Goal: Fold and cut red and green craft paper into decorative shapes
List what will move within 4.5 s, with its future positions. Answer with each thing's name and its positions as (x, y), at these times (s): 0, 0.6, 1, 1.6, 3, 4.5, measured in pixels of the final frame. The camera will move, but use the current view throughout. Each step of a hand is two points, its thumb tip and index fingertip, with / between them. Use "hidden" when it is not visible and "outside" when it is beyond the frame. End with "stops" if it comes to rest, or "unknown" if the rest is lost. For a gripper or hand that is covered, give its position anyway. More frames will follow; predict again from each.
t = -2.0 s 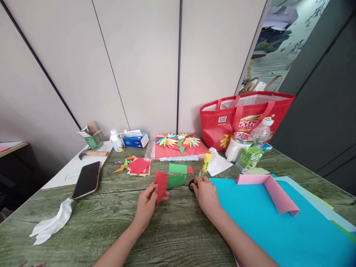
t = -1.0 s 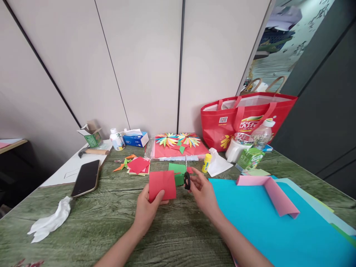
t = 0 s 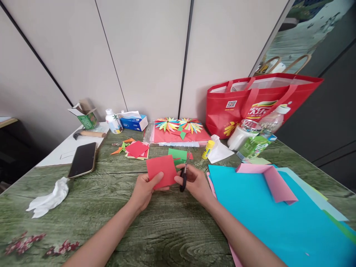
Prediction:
black-handled scissors: (184, 177) (180, 185) (181, 185) (181, 187) (180, 185) (180, 183)
red craft paper: (162, 171) (168, 148) (170, 150) stops
left hand: (163, 174)/(166, 173) (171, 149)/(173, 152) (174, 152)/(175, 157) (175, 154)/(176, 165) (172, 153)/(172, 164) (172, 154)/(166, 167)
right hand: (175, 179)/(177, 170) (171, 191)/(169, 180) (173, 190)/(169, 180) (174, 194)/(169, 182) (170, 192)/(169, 182) (169, 190)/(171, 184)

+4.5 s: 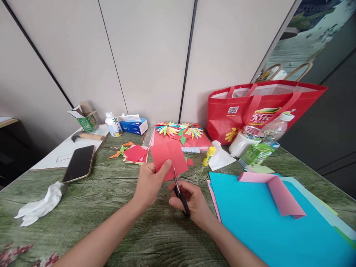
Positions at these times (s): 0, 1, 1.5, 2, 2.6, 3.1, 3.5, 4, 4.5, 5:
red craft paper: (170, 159) (170, 159) (170, 160) (169, 164) (172, 168) (171, 169) (171, 169) (171, 169) (171, 169) (162, 157)
left hand: (171, 162)/(165, 176) (173, 161)/(175, 170) (173, 162)/(173, 172) (169, 157)/(169, 165) (172, 161)/(173, 169) (172, 161)/(172, 170) (172, 161)/(172, 169) (172, 161)/(172, 170) (173, 160)/(173, 169) (154, 148)/(155, 151)
right hand: (168, 201)/(170, 193) (168, 199)/(171, 195) (168, 198)/(172, 197) (167, 200)/(172, 187) (168, 201)/(175, 192) (167, 201)/(174, 193) (167, 200)/(174, 194) (167, 200)/(173, 194) (167, 200)/(173, 194) (169, 196)/(174, 185)

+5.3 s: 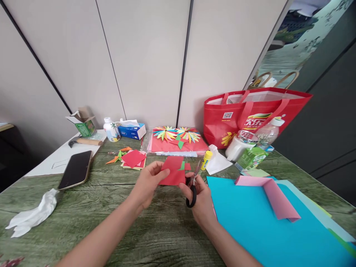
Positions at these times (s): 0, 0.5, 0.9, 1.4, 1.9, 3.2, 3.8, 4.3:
black-handled scissors: (193, 189) (195, 187) (177, 199) (179, 199) (179, 199) (179, 198) stops
red craft paper: (172, 171) (168, 182) (159, 153) (170, 162) stops
left hand: (172, 169)/(170, 167) (169, 185)/(171, 183) (160, 156)/(163, 151) (172, 167)/(174, 167) (172, 168)/(174, 168) (172, 168)/(174, 170) (173, 168)/(174, 171) (173, 168)/(175, 168)
right hand: (179, 184)/(185, 178) (183, 181)/(186, 176) (167, 205)/(168, 194) (168, 207)/(168, 195) (167, 206)/(168, 195) (167, 205)/(170, 197) (166, 203)/(171, 199) (167, 201)/(172, 200)

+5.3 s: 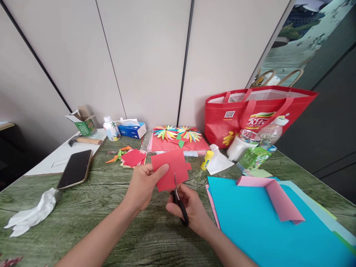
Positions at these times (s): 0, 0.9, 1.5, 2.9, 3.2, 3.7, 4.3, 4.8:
red craft paper: (170, 170) (171, 170) (172, 171) (169, 173) (168, 174) (167, 174) (166, 173) (161, 175)
left hand: (171, 167)/(173, 168) (171, 167)/(173, 172) (173, 168)/(175, 170) (173, 169)/(176, 173) (173, 169)/(175, 175) (173, 169)/(174, 176) (173, 168)/(174, 177) (169, 168)/(168, 175)
right hand: (164, 210)/(170, 196) (165, 206)/(171, 199) (164, 210)/(171, 197) (166, 204)/(173, 201) (166, 204)/(172, 201) (168, 203)/(173, 200) (168, 201)/(170, 199) (171, 199)/(174, 195)

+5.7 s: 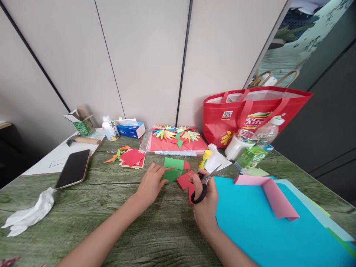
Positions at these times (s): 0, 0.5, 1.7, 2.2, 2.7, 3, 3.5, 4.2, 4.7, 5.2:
black-handled scissors: (202, 187) (194, 186) (173, 202) stops
green craft paper: (171, 175) (174, 169) (160, 163) (163, 166) stops
left hand: (165, 179)/(169, 173) (173, 172)/(174, 173) (168, 164)/(168, 165) (169, 167)/(171, 167) (170, 167)/(170, 170) (170, 168)/(171, 171) (170, 168)/(171, 172) (171, 168)/(172, 171) (171, 168)/(171, 171) (169, 165)/(170, 166)
right hand: (196, 176)/(197, 173) (186, 179)/(188, 171) (162, 212)/(161, 198) (163, 211)/(162, 197) (163, 211)/(162, 196) (162, 210)/(162, 196) (163, 211)/(163, 199) (162, 212)/(164, 201) (161, 211)/(165, 204) (161, 208)/(164, 205)

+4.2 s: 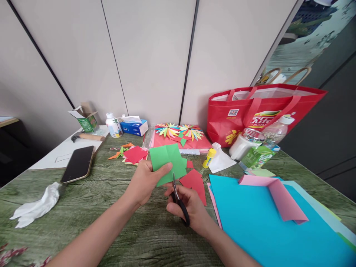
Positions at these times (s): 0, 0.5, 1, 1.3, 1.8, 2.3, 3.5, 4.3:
black-handled scissors: (178, 200) (178, 200) (177, 200) (177, 202) (178, 202) (178, 202) (177, 200) (200, 185)
green craft paper: (168, 163) (168, 164) (165, 164) (167, 168) (168, 170) (169, 170) (165, 169) (176, 167)
left hand: (175, 165)/(176, 169) (176, 165)/(176, 169) (173, 162)/(174, 164) (173, 162)/(173, 165) (175, 165)/(174, 168) (174, 164)/(173, 169) (170, 162)/(170, 157) (174, 165)/(176, 163)
right hand: (166, 209)/(168, 199) (165, 208)/(169, 201) (165, 205)/(167, 202) (164, 211)/(166, 198) (165, 210)/(166, 197) (164, 211)/(167, 200) (164, 205)/(168, 205) (188, 178)/(194, 173)

